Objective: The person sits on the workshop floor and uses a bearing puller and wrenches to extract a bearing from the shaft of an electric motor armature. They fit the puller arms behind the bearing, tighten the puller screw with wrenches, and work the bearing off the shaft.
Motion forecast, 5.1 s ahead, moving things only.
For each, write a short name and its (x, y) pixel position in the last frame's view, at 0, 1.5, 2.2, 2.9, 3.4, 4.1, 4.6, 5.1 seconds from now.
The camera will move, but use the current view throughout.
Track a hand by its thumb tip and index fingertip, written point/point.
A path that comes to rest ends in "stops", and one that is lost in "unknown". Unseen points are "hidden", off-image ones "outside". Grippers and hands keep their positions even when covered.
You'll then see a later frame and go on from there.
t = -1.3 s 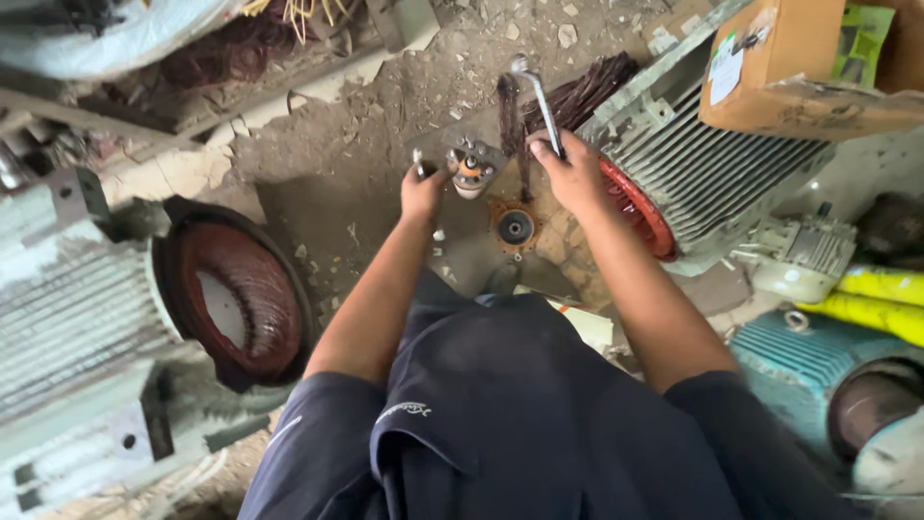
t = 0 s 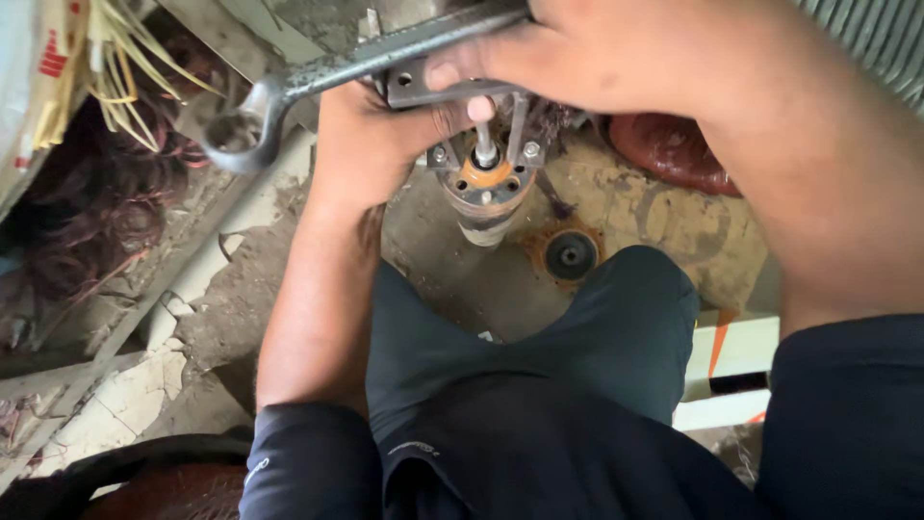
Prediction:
long ring wrench: (378, 61) outside outside outside (434, 90) (362, 204) outside outside
small open-ended wrench: (372, 32) (375, 38) (67, 283) hidden hidden hidden hidden hidden
steel bearing puller: (476, 104) (473, 70) (475, 83) (483, 85) (456, 68) stops
left hand: (480, 115)/(460, 60) (487, 57)/(476, 21) outside/(345, 508) outside outside (366, 262)/(387, 243) outside outside
right hand: (451, 73)/(472, 31) (461, 4)/outside (504, 10)/outside outside (606, 92)/(616, 78) (425, 239)/(415, 210) (395, 289)/(372, 239) (502, 191)/(513, 160)

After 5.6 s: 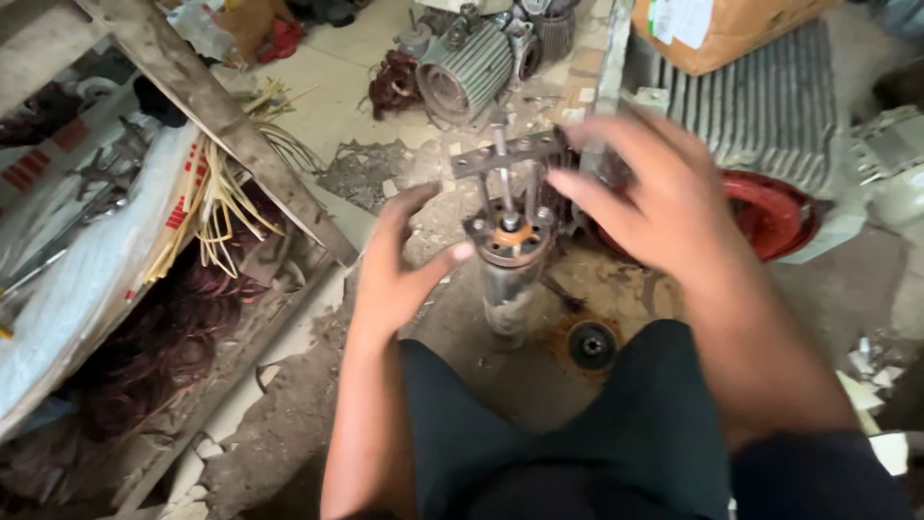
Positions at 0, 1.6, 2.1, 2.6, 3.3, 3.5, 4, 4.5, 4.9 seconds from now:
steel bearing puller: (505, 170) (499, 166) (498, 165) (498, 161) stops
left hand: (460, 249)/(427, 189) (507, 163)/(494, 146) (506, 160)/(493, 146) (506, 156)/(493, 140) (509, 148)/(497, 129) (506, 149)/(496, 132) (504, 152)/(488, 142) stops

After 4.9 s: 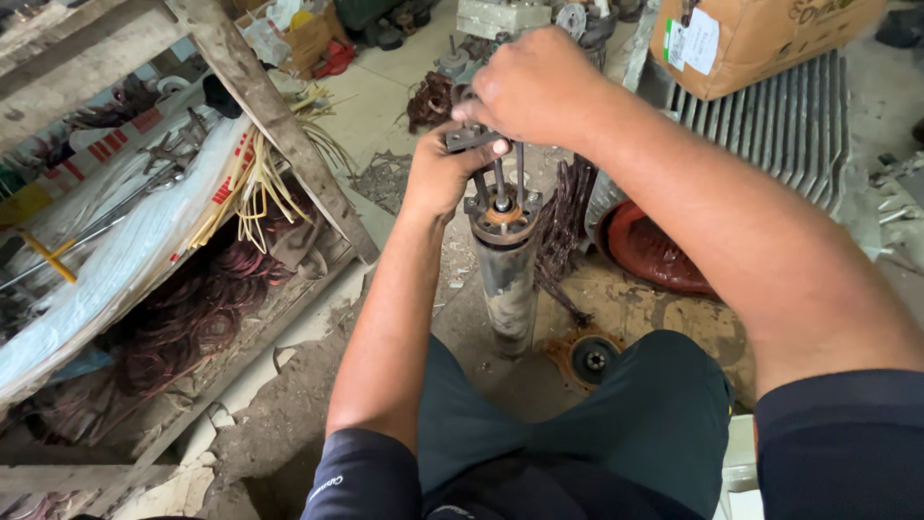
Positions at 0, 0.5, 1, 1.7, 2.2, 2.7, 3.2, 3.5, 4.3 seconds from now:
right hand: (470, 117)/(508, 101) (472, 129)/(492, 105) (476, 120)/(494, 98) (478, 117)/(500, 95) (491, 121)/(516, 94) (486, 118)/(508, 91) (490, 122)/(517, 97) (493, 114)/(512, 90) (495, 123)/(495, 96)

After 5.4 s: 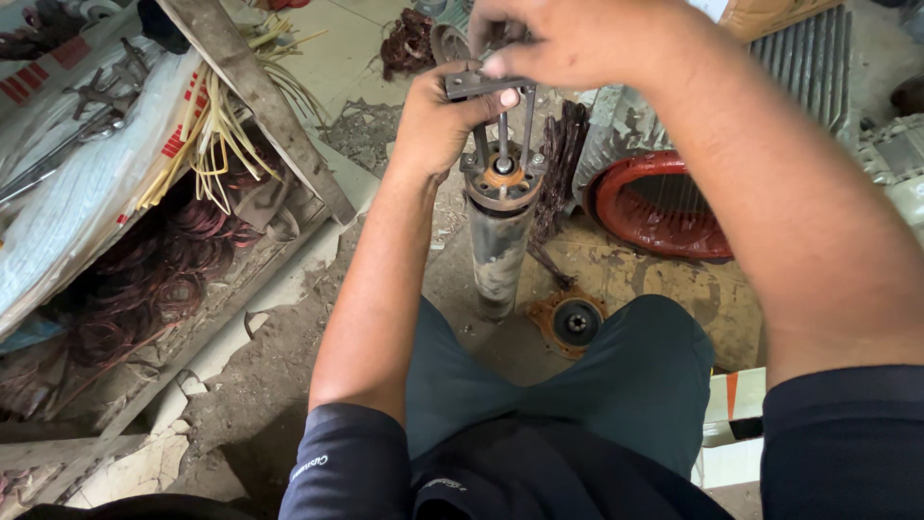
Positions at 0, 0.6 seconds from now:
left hand: (512, 100)/(500, 85) (497, 132)/(486, 105)

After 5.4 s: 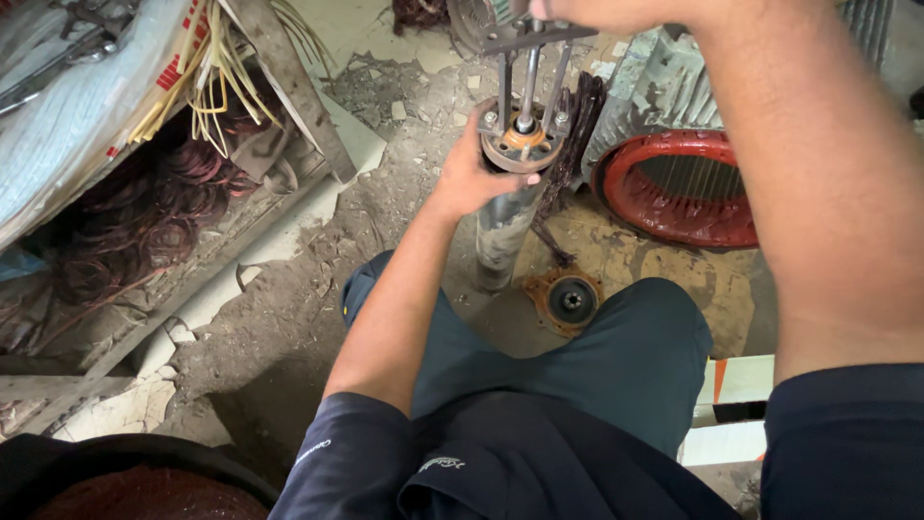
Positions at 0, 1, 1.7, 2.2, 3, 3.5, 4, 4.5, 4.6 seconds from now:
small steel nut: (562, 118) (562, 118) (560, 123) (560, 124) (561, 125) (561, 124) (562, 124) (562, 122) (611, 99)

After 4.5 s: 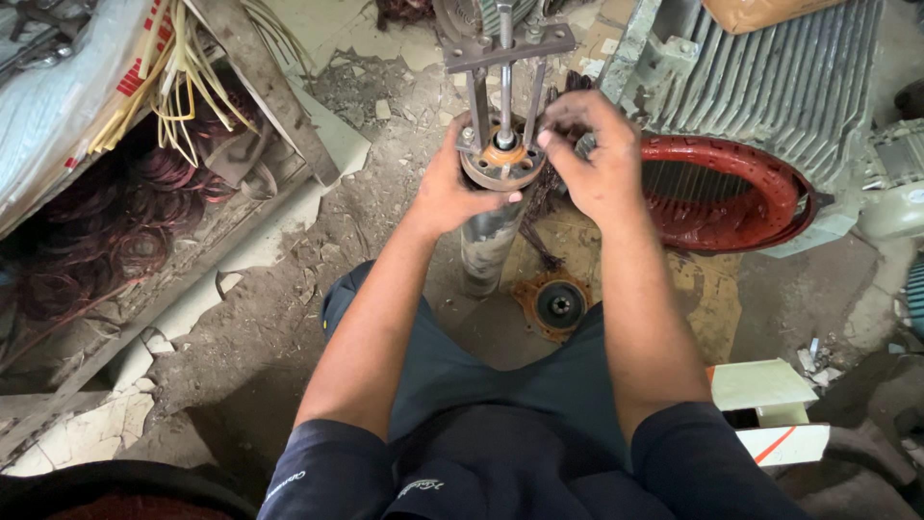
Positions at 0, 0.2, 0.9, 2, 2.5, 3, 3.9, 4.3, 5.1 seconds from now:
small steel nut: (546, 129) (596, 104) hidden hidden hidden hidden hidden hidden hidden
left hand: (514, 199)/(474, 112) (515, 200)/(473, 111) (508, 199)/(478, 107) (494, 208)/(487, 108) (457, 141)/(470, 124) (452, 132)/(460, 126) (472, 150)/(464, 93) (465, 150)/(461, 109) (470, 144)/(464, 101)
right hand: (546, 133)/(552, 117) (597, 115)/(602, 96) (520, 196)/(529, 128) (504, 200)/(518, 150) stops

